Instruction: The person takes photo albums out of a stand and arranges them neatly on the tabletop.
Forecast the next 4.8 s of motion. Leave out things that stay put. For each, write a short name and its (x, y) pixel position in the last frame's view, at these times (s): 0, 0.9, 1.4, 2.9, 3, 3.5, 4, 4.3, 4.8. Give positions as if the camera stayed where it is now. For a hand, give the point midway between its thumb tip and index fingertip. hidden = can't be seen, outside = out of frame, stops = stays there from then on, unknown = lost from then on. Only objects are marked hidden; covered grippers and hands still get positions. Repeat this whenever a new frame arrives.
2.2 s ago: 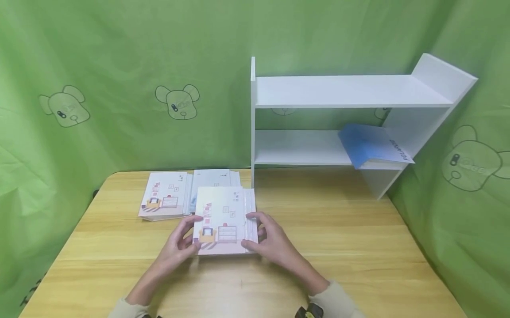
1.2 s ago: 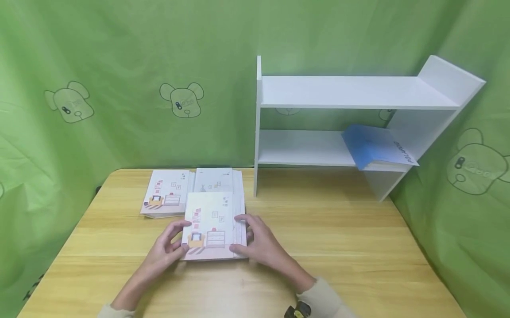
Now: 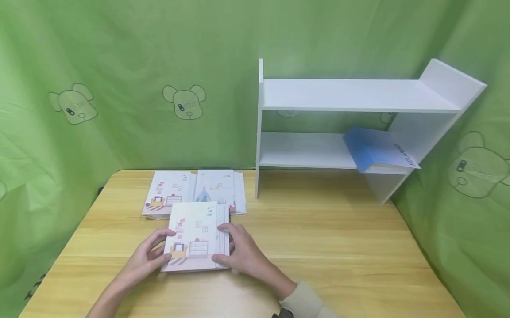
white and pink photo album with cartoon armchair cover: (196, 237) (181, 242) (174, 245) (162, 249) stops
left hand: (188, 244) (173, 249) (167, 251) (154, 253) (154, 252) (156, 253) (153, 244) (158, 239) (169, 228)
right hand: (228, 241) (214, 246) (207, 249) (196, 251) (197, 250) (199, 251) (203, 250) (207, 248) (217, 236)

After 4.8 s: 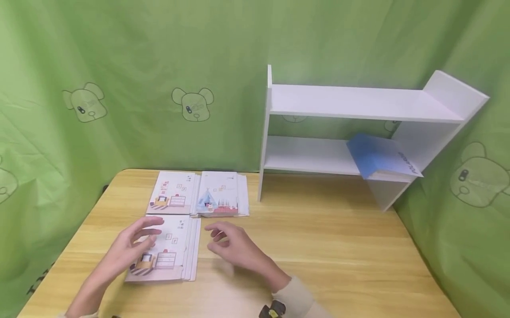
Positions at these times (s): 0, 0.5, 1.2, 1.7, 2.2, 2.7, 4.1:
left hand: (174, 227) (184, 217) (206, 212) (216, 209) (228, 205) (242, 204) (273, 202)
right hand: (220, 236) (235, 226) (257, 220) (270, 217) (284, 216) (297, 216) (332, 213)

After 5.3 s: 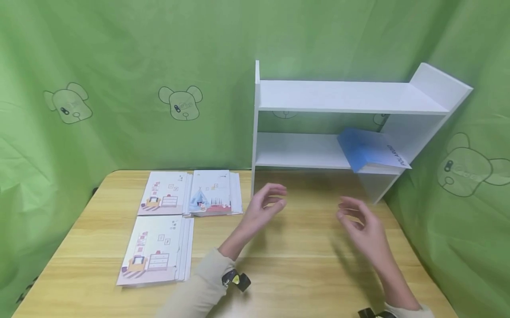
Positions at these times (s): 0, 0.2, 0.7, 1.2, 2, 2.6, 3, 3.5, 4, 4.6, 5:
left hand: (297, 194) (300, 194) (311, 189) (323, 184) (340, 178) (352, 173) (357, 170) (364, 166) (367, 162) (374, 161) (379, 162)
right hand: (350, 205) (356, 204) (368, 200) (380, 196) (404, 184) (415, 177) (418, 173) (418, 168) (414, 165) (410, 164) (410, 164)

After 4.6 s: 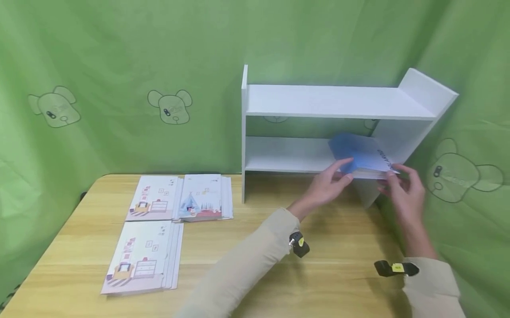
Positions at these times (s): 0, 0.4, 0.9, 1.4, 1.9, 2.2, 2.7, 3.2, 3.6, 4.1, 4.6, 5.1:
blue Polaroid photo album: (363, 155) (362, 156) (361, 160) (360, 163) (361, 164) (361, 165) (361, 168) (357, 173) (355, 176) (354, 180) (354, 182) (352, 184)
left hand: (364, 165) (369, 167) (367, 171) (368, 178) (366, 181) (363, 180) (358, 182) (353, 186) (350, 190) (349, 191) (348, 194) (345, 196)
right hand: (401, 169) (400, 169) (399, 173) (396, 179) (392, 183) (391, 185) (389, 188) (386, 187) (384, 189) (383, 193) (381, 195) (379, 195)

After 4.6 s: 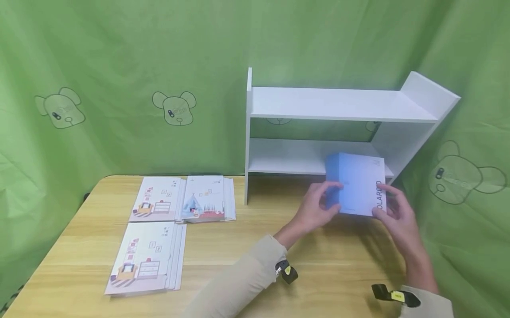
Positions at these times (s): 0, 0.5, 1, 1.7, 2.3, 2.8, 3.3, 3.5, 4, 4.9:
blue Polaroid photo album: (358, 184) (356, 186) (353, 190) (348, 197) (342, 199) (337, 198) (332, 199) (330, 198) (326, 199) (319, 201)
left hand: (352, 196) (349, 197) (346, 202) (340, 210) (335, 213) (330, 213) (325, 213) (324, 213) (320, 213) (312, 216)
right hand: (385, 197) (383, 197) (382, 201) (378, 207) (372, 208) (367, 209) (362, 209) (360, 209) (356, 209) (348, 211)

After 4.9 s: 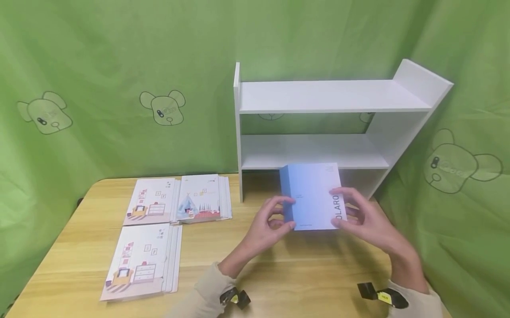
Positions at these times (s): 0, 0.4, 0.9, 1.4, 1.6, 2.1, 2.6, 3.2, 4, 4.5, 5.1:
blue Polaroid photo album: (313, 197) (309, 198) (306, 199) (302, 200) (301, 201) (295, 204) (288, 207) (279, 208) (272, 211) (267, 213) (263, 215)
left hand: (307, 212) (302, 213) (300, 215) (296, 216) (295, 217) (289, 219) (282, 215) (271, 216) (263, 219) (257, 221) (253, 222)
right hand: (343, 206) (339, 207) (336, 208) (332, 210) (330, 211) (325, 213) (318, 216) (311, 212) (304, 213) (299, 215) (293, 217)

